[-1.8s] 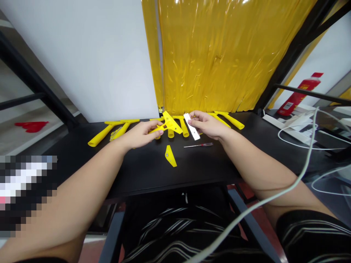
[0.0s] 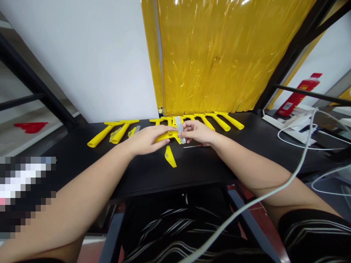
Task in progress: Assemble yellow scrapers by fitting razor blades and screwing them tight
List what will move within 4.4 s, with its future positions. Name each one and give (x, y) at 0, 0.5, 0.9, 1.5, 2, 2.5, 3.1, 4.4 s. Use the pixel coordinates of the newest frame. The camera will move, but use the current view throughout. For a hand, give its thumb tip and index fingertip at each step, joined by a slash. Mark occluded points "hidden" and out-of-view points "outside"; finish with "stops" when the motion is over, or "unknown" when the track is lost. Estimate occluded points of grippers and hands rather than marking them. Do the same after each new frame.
yellow scraper handle: (164, 136) (164, 139) (164, 140) (155, 132) (155, 132) (155, 134) (157, 136) (164, 143)
steel razor blade: (180, 129) (181, 132) (182, 135) (170, 126) (169, 127) (170, 128) (173, 131) hidden
yellow clamp plate: (170, 156) (170, 156) (170, 156) (170, 156) (177, 154) (180, 148) (189, 132) (180, 140)
left hand: (169, 141)/(177, 131) (168, 142)/(181, 132) (169, 145)/(181, 134) (160, 136)/(168, 125) (159, 137)/(167, 125) (159, 138)/(168, 126) (162, 140)/(171, 131) (168, 147)/(177, 141)
right hand: (176, 138)/(182, 133) (176, 137)/(179, 133) (177, 138)/(180, 134) (171, 163)/(170, 160) (175, 159)/(173, 156) (186, 155)/(180, 151) (190, 133)/(189, 126) (180, 134)/(184, 126)

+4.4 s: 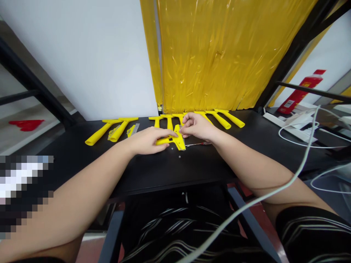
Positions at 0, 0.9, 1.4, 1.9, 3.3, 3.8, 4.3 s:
yellow scraper handle: (163, 141) (161, 139) (157, 135) (158, 136) (158, 136) (154, 131) (155, 133)
steel razor blade: hidden (183, 134) (175, 130) (178, 128) (179, 132) (172, 127) (173, 128)
yellow clamp plate: (179, 138) (178, 134) (171, 129) (172, 131) (174, 131) (167, 127) (169, 128)
small metal screw: (179, 156) (179, 156) (179, 156) (174, 139) hidden hidden hidden
left hand: (168, 145)/(177, 139) (167, 142)/(177, 138) (162, 138)/(169, 133) (163, 140)/(172, 137) (163, 140)/(172, 135) (159, 135)/(166, 129) (161, 136)/(167, 131)
right hand: (179, 132)/(183, 123) (176, 131)/(181, 125) (183, 157)/(179, 157) (178, 144)/(178, 147) (178, 128)/(182, 126) (176, 150)/(176, 153) (181, 151)/(181, 153)

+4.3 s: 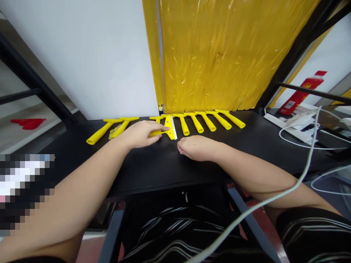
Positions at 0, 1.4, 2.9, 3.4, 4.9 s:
yellow scraper handle: (156, 132) (161, 133) (163, 134) (163, 134) (156, 129)
steel razor blade: (174, 128) (180, 126) (183, 131) (183, 130) (175, 116)
yellow clamp plate: (169, 128) (175, 126) (179, 131) (179, 130) (172, 119)
left hand: (161, 136)/(168, 131) (167, 136)/(174, 130) (167, 139)/(178, 138) (168, 138)/(179, 138) (165, 132)/(170, 123)
right hand: (181, 150)/(182, 153) (174, 133)/(180, 129) (178, 133)/(186, 123) (178, 130)/(183, 123) (188, 146)/(186, 146)

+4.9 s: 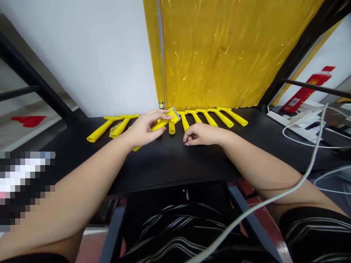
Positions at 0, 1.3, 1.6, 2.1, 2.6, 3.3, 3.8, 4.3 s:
yellow scraper handle: (157, 127) (155, 135) (154, 134) (151, 132) (150, 131) (152, 132) (154, 133) (155, 130)
steel razor blade: (176, 114) (176, 110) (176, 110) (170, 111) (168, 110) (170, 112) (170, 111) (168, 105)
yellow clamp plate: (173, 116) (173, 114) (174, 115) (168, 115) (166, 114) (168, 116) (168, 114) (166, 108)
small red-handled screwdriver: (199, 143) (199, 143) (199, 143) (200, 143) (193, 133) (190, 128) (189, 122) (187, 117)
small metal screw: (185, 144) (180, 122) (180, 122) hidden hidden hidden hidden hidden
left hand: (165, 129)/(171, 121) (170, 127)/(167, 117) (169, 127)/(166, 116) (164, 124)/(161, 114) (162, 123)/(159, 113) (164, 125)/(162, 115) (166, 125)/(162, 114) (166, 122)/(159, 111)
right hand: (189, 145)/(186, 145) (179, 125)/(183, 125) (177, 124)/(186, 122) (202, 144)/(204, 140) (197, 138)/(201, 138) (190, 133)/(195, 132) (189, 121)/(190, 127) (188, 117)/(191, 122)

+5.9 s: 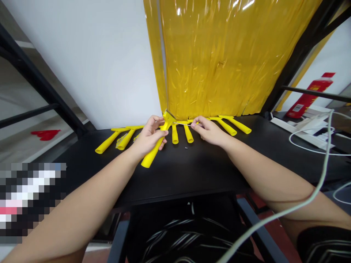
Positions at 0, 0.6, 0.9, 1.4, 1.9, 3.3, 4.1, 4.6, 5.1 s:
yellow scraper handle: (159, 140) (160, 143) (161, 153) (160, 152) (158, 149) (161, 147) (156, 143) (154, 146) (156, 148)
steel razor blade: (171, 115) (172, 116) (176, 124) (173, 125) (170, 123) (173, 133) (170, 130) (171, 128) (172, 125)
yellow clamp plate: (169, 118) (170, 120) (174, 128) (171, 128) (169, 126) (171, 136) (168, 133) (169, 131) (170, 129)
small red-handled screwdriver: (191, 125) (193, 126) (196, 134) (191, 134) (187, 133) (189, 144) (185, 141) (185, 139) (188, 136)
left hand: (169, 133)/(162, 123) (171, 134)/(164, 124) (175, 142)/(168, 132) (171, 140)/(165, 130) (169, 138)/(162, 131) (168, 142)/(163, 141) (166, 138)/(161, 138) (167, 138)/(164, 135) (168, 137)/(164, 135)
right hand: (191, 125)/(194, 129) (195, 130)/(199, 128) (198, 131)/(205, 141) (194, 136)/(198, 139) (190, 140)/(194, 142) (193, 151)/(194, 152) (187, 146)/(190, 152) (188, 145)/(191, 151) (190, 144)/(193, 145)

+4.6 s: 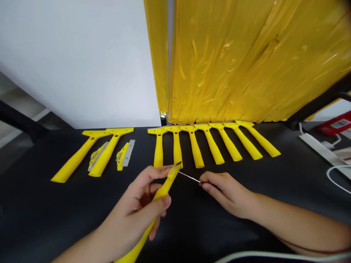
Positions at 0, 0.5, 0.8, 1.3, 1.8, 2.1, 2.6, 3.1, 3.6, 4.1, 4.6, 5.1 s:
yellow scraper handle: (149, 216) (153, 222) (156, 214) (164, 205) (159, 191) (159, 190) (168, 211) (175, 221) (163, 203) (164, 198) (165, 201) (165, 201)
steel razor blade: (178, 164) (181, 163) (182, 161) (192, 159) (181, 149) (184, 151) (198, 168) (207, 180) (193, 165) (186, 158) stops
yellow clamp plate: (175, 170) (178, 170) (180, 167) (190, 165) (178, 156) (180, 158) (195, 177) (202, 185) (188, 171) (183, 164) (184, 167) (181, 165)
small red-handled screwdriver: (199, 181) (205, 179) (210, 181) (217, 186) (217, 219) (217, 219) (217, 219) (217, 219) (212, 195) (216, 175) stops
small metal screw: (194, 178) (194, 178) (194, 178) (194, 178) (194, 178) (191, 175) (203, 181) (203, 189) hidden hidden hidden hidden
left hand: (172, 192)/(166, 179) (175, 195)/(166, 179) (178, 194)/(165, 176) (187, 190)/(179, 168) (177, 178)/(167, 157) (178, 180)/(169, 157) (192, 197)/(184, 173) (200, 211)/(193, 192) (186, 190)/(177, 168) (184, 184)/(172, 164) (185, 186)/(173, 166) (185, 186)/(173, 172)
right hand: (201, 186)/(204, 192) (204, 182)/(207, 181) (207, 178)/(208, 180) (210, 172)/(210, 180) (203, 184)/(196, 180) (199, 179)/(196, 182) (206, 187)/(208, 190) (201, 197)/(213, 186) (217, 194)/(217, 190) (219, 178)/(221, 175) (215, 179)/(218, 176) (218, 170)/(215, 170)

